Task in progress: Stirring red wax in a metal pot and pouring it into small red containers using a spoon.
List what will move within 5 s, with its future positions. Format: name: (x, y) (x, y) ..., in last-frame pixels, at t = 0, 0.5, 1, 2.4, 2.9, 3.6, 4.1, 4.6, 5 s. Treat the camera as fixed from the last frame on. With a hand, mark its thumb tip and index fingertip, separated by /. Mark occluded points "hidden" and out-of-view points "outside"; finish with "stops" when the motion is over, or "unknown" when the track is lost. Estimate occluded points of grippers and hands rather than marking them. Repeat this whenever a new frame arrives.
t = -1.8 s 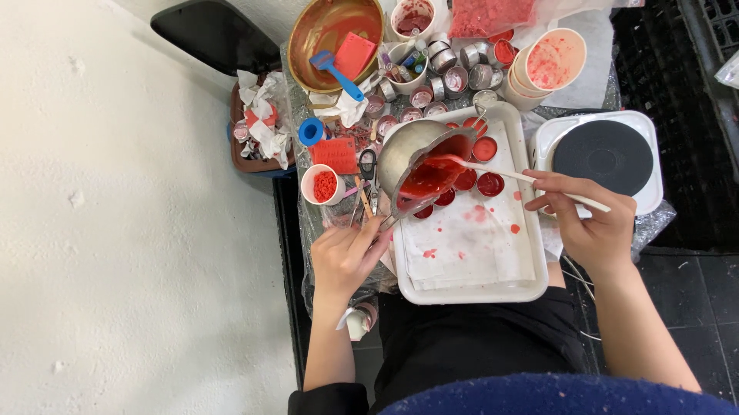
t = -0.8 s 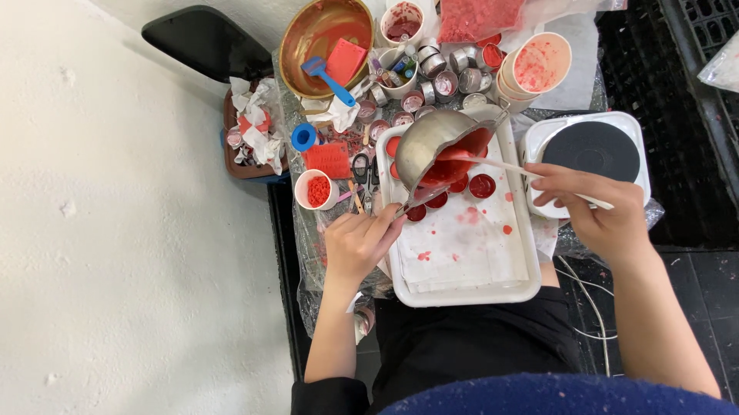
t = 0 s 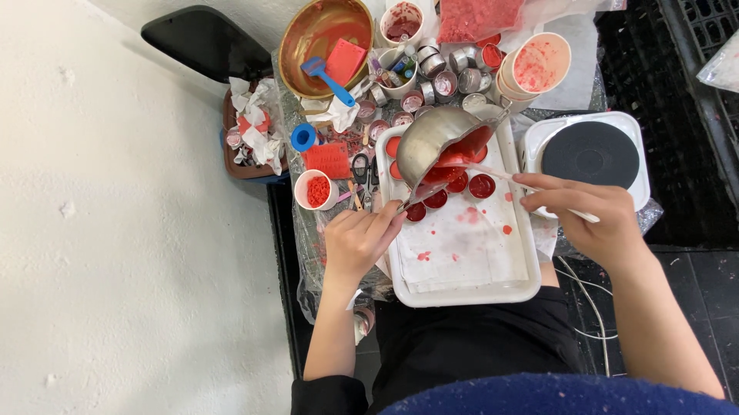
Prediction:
metal melting pot: (442, 150) (443, 151) (440, 150) (432, 148) (427, 151) (406, 156) (396, 160) (403, 193) (413, 208)
long white plastic spoon: (514, 183) (535, 193) (538, 202) (545, 204) (562, 187) (565, 189) (562, 186) (454, 172) (446, 171)
left hand: (402, 212)/(395, 202) (402, 211)/(396, 202) (401, 211)/(394, 201) (398, 210)/(389, 198) (397, 216)/(386, 200) (388, 223)/(374, 210) (386, 231)/(373, 213) (387, 263)/(376, 238) (395, 275)/(390, 254)
right hand: (554, 201)/(531, 201) (576, 205)/(558, 214) (581, 222)/(557, 221) (582, 214)/(567, 213) (608, 198)/(596, 196) (615, 195)/(599, 192) (611, 191)/(596, 188) (478, 167)/(476, 162) (464, 159)/(455, 151)

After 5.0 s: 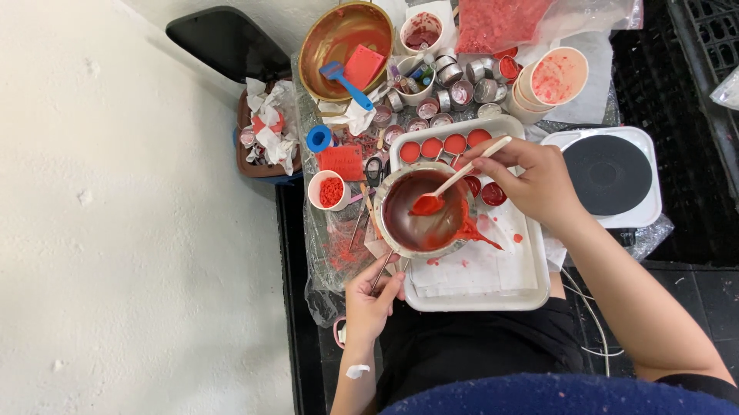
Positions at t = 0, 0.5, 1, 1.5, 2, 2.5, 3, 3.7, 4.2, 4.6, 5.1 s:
metal melting pot: (423, 211) (423, 213) (429, 213) (431, 213) (432, 215) (460, 252) (480, 259) stops
long white plastic spoon: (461, 174) (464, 176) (464, 176) (464, 176) (464, 176) (498, 241) (572, 242) (585, 249) (571, 261) (563, 265) (557, 265)
left hand: (402, 276)/(398, 255) (403, 278)/(399, 257) (408, 279)/(403, 257) (410, 280)/(403, 256) (406, 280)/(402, 258) (415, 308)/(415, 281) (434, 311)/(435, 286) (437, 305)/(427, 280) (471, 279)/(472, 250) (481, 271)/(490, 254) (482, 268)/(482, 250)
right hand: (478, 164)/(469, 156) (528, 205)/(514, 187) (514, 222)/(492, 206) (513, 227)/(494, 209) (509, 232)/(508, 218) (516, 244)/(512, 236) (625, 226)/(612, 239) (647, 242)/(626, 245) (618, 253)/(607, 254) (608, 261)/(601, 257) (603, 263)/(593, 261)

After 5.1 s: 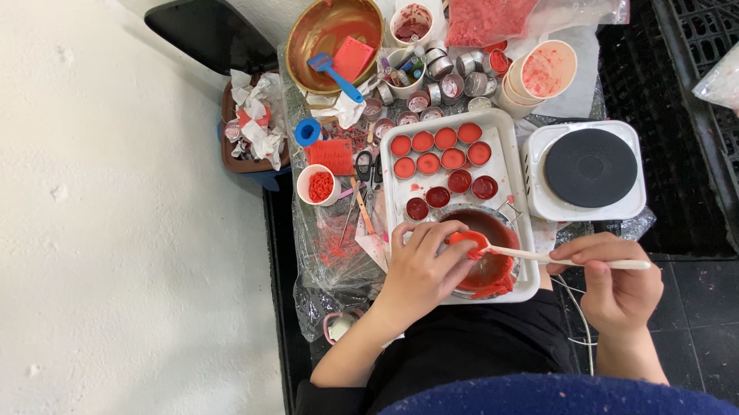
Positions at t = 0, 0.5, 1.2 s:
right hand: (592, 256)/(582, 254) (591, 257)/(577, 257) (613, 248)/(597, 249)

